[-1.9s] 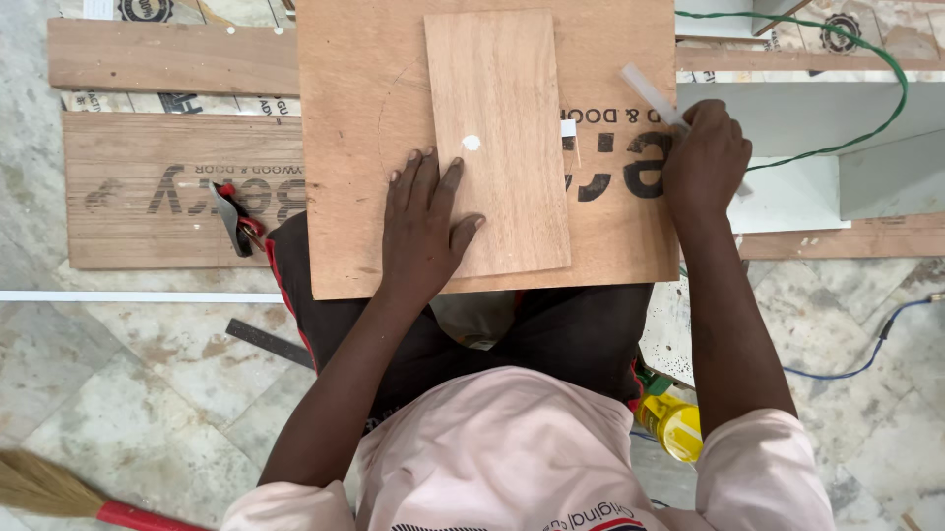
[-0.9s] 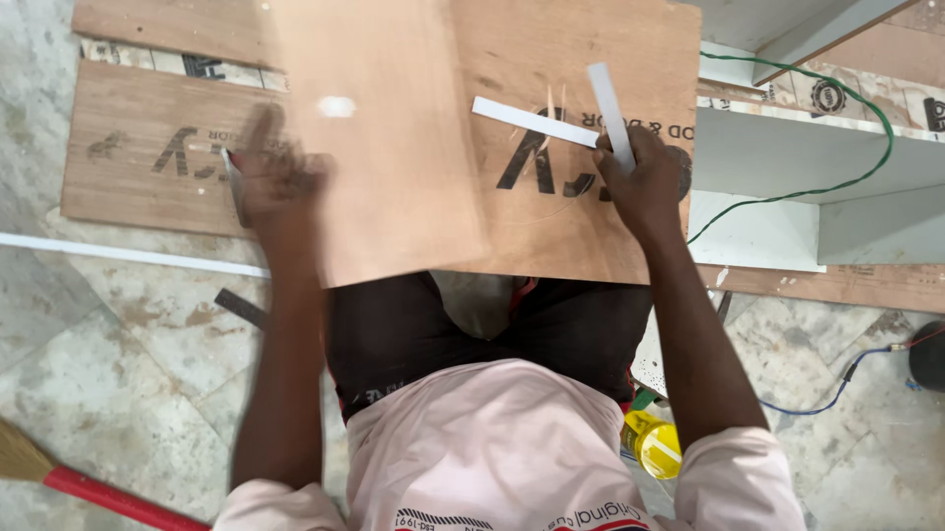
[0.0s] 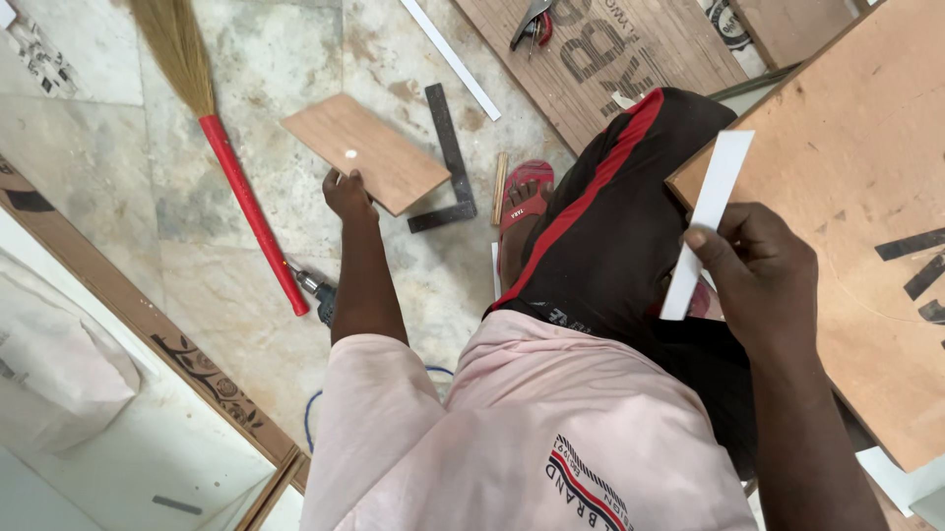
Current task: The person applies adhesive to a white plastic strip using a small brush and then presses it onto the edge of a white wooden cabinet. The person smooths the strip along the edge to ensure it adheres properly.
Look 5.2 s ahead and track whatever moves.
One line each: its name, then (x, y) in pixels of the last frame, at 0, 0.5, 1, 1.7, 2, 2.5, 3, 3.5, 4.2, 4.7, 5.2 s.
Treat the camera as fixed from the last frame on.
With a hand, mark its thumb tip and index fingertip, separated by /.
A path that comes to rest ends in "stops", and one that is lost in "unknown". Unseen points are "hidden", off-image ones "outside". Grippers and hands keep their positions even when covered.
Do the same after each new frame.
small rectangular plywood piece: (366, 153) (353, 170) stops
large square plywood board with black lettering: (864, 221) (864, 221) (864, 221) (864, 221) (905, 218) (884, 176) (296, 78) (323, 59) (314, 70) stops
short white plastic strip: (706, 224) (673, 201) (529, 140) (456, 203) (456, 203) (456, 203) (456, 203) (456, 203) (456, 203) hidden hidden
short white plastic strip: outside outside outside (927, 233) outside outside (837, 18) (816, 51) (828, 135) (925, 236) outside
left hand: (356, 168)/(338, 160) (362, 125)/(356, 114) (501, 171)/(502, 161) (631, 118)/(629, 107) (770, 104)/(743, 87) (707, 86)/(696, 57) (223, 159)/(210, 116) (327, 143)/(315, 122) (571, 69)/(579, 55) outside outside
right hand: (693, 234)/(700, 231) (665, 214)/(666, 210) (742, 229)/(750, 206) (929, 259)/outside outside outside outside (825, 79)/(768, 73) (808, 157)/(786, 138) (909, 246)/(886, 208) outside/(944, 191)

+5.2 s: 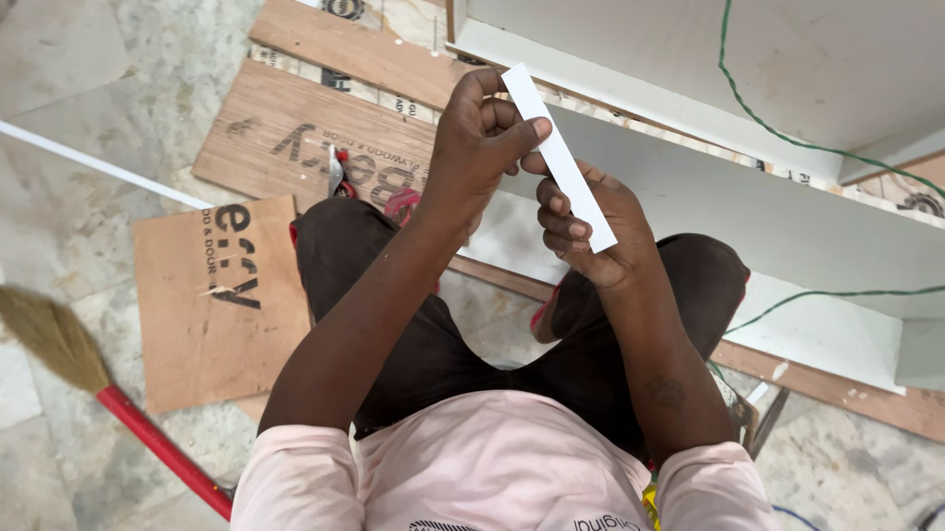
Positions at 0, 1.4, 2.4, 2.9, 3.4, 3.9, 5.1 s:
short white plastic strip: (558, 158) (560, 157) (487, 194) (481, 179) (479, 177) (482, 174) (488, 159)
left hand: (541, 122)/(518, 82) (535, 221)/(548, 188) (475, 170)/(459, 164) (493, 162)/(481, 129) (492, 159)/(484, 134) (489, 157)/(482, 138) (479, 153)/(475, 133)
right hand: (572, 173)/(533, 163) (569, 156)/(571, 161) (490, 198)/(491, 207) (485, 196)/(489, 201) (485, 193)/(490, 198) (483, 187)/(490, 183) (491, 156)/(516, 130)

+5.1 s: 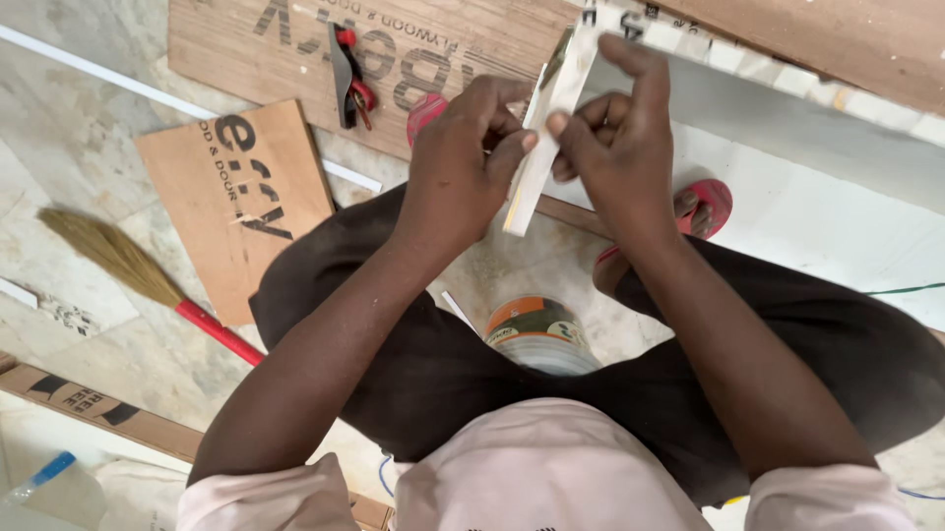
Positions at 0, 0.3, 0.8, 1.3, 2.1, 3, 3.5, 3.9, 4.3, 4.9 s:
short white plastic strip: (549, 133) (542, 111) (538, 100) (538, 102) (544, 2) outside (900, 489) (916, 489) (914, 498) (908, 494)
small white glue applicator: hidden hidden hidden hidden hidden (780, 481) (764, 471) (753, 463) (737, 464) (727, 465)
left hand: (531, 134)/(524, 90) (522, 194)/(509, 152) (525, 181)/(521, 153) (522, 195)/(521, 151) (517, 128)/(524, 113) outside (860, 485)/(886, 485) (889, 492)/(897, 485) (917, 504)/(899, 489) (910, 498)/(890, 487)
right hand: (557, 117)/(609, 46) (557, 59)/(598, 29) (546, 47)/(580, 47) (547, 53)/(582, 37) (512, 23)/outside (790, 493)/(793, 487) (739, 445)/(732, 443) (757, 492)/(758, 488) (728, 485)/(729, 479) (730, 482)/(717, 480)

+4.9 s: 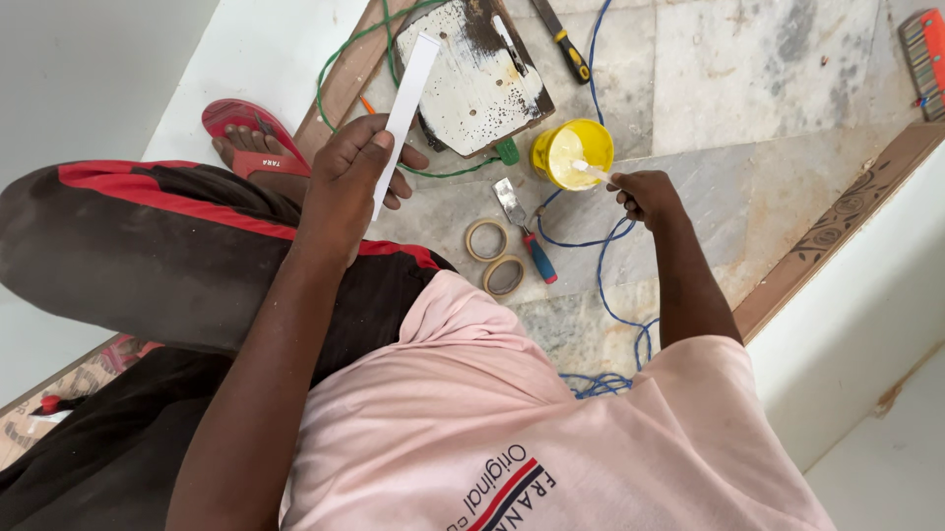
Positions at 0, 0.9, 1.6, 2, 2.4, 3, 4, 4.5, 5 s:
short white plastic strip: (400, 125) (398, 111) (381, 108) (380, 106) (374, 110) (372, 114) (236, 121) outside outside
small white glue applicator: (596, 174) (610, 186) (617, 178) (614, 188) (622, 193) (611, 176) (550, 16) outside outside
left hand: (383, 136)/(408, 133) (382, 127)/(407, 119) (365, 127)/(393, 118) (366, 124)/(391, 116) (361, 125)/(387, 113) (360, 126)/(386, 116) (231, 171)/(249, 126) outside outside
right hand: (617, 178)/(613, 190) (627, 188)/(624, 198) (638, 187)/(638, 190) (630, 207)/(634, 194) (645, 209)/(646, 198) (630, 174)/(626, 171) (585, 44)/(559, 54) outside outside

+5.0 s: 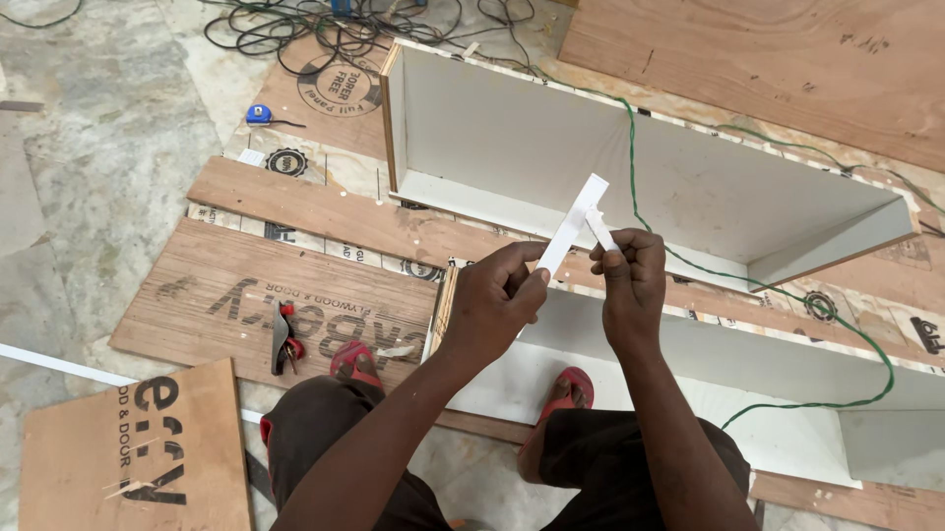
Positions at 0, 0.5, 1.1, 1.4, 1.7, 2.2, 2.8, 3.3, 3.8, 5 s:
short white plastic strip: (560, 248) (555, 244) (552, 249) (557, 254) (562, 255) (560, 249) (559, 254) (552, 250) (570, 271) (531, 214)
small white glue applicator: (602, 233) (597, 226) (611, 232) (619, 223) (631, 209) (622, 222) (620, 210) (634, 217) (625, 211) (563, 246)
left hand: (545, 273)/(551, 253) (543, 271)/(548, 245) (538, 271)/(545, 253) (543, 278)/(550, 257) (545, 282)/(552, 258) (544, 276)/(548, 252) (541, 278)/(545, 252) (534, 268)/(549, 256) (551, 284)/(569, 276) (506, 254)/(520, 233)
right hand: (610, 250)/(611, 241) (612, 240)/(621, 233) (638, 243)/(651, 243) (645, 230)/(657, 235) (654, 225)/(666, 227) (648, 242)/(664, 239) (645, 236)/(658, 233) (628, 249)/(604, 237) (617, 243)/(599, 237) (588, 266)/(591, 254)

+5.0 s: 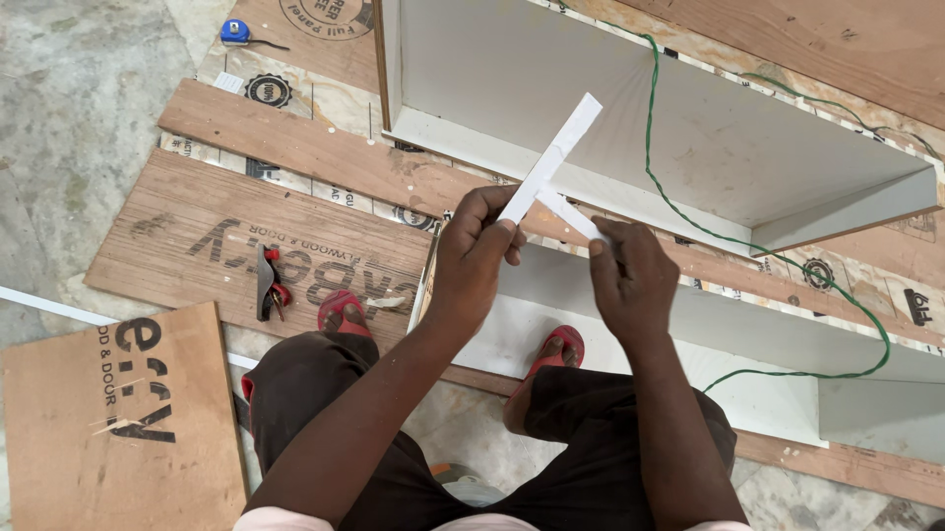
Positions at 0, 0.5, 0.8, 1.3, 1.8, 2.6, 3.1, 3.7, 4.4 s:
short white plastic strip: (539, 177) (562, 206) (562, 195) (583, 176) (580, 166) (582, 168) (565, 155) (582, 154) (572, 147)
small white glue applicator: (570, 215) (625, 174) (589, 191) (600, 187) (619, 182) (591, 188) (593, 197) (561, 210) (596, 191)
left hand: (508, 221)/(524, 198) (527, 242)/(540, 222) (525, 237)/(539, 216) (545, 255)/(553, 211) (534, 241)/(535, 219) (541, 246)/(540, 226) (519, 230)/(522, 203) (523, 238)/(528, 221) (520, 233)/(522, 217)
right hand: (596, 239)/(600, 225) (638, 206)/(639, 183) (607, 225)/(607, 201) (605, 222)/(612, 200) (637, 217)/(639, 197) (599, 223)/(604, 202) (616, 227)/(616, 211) (582, 232)/(579, 214) (612, 222)/(616, 203)

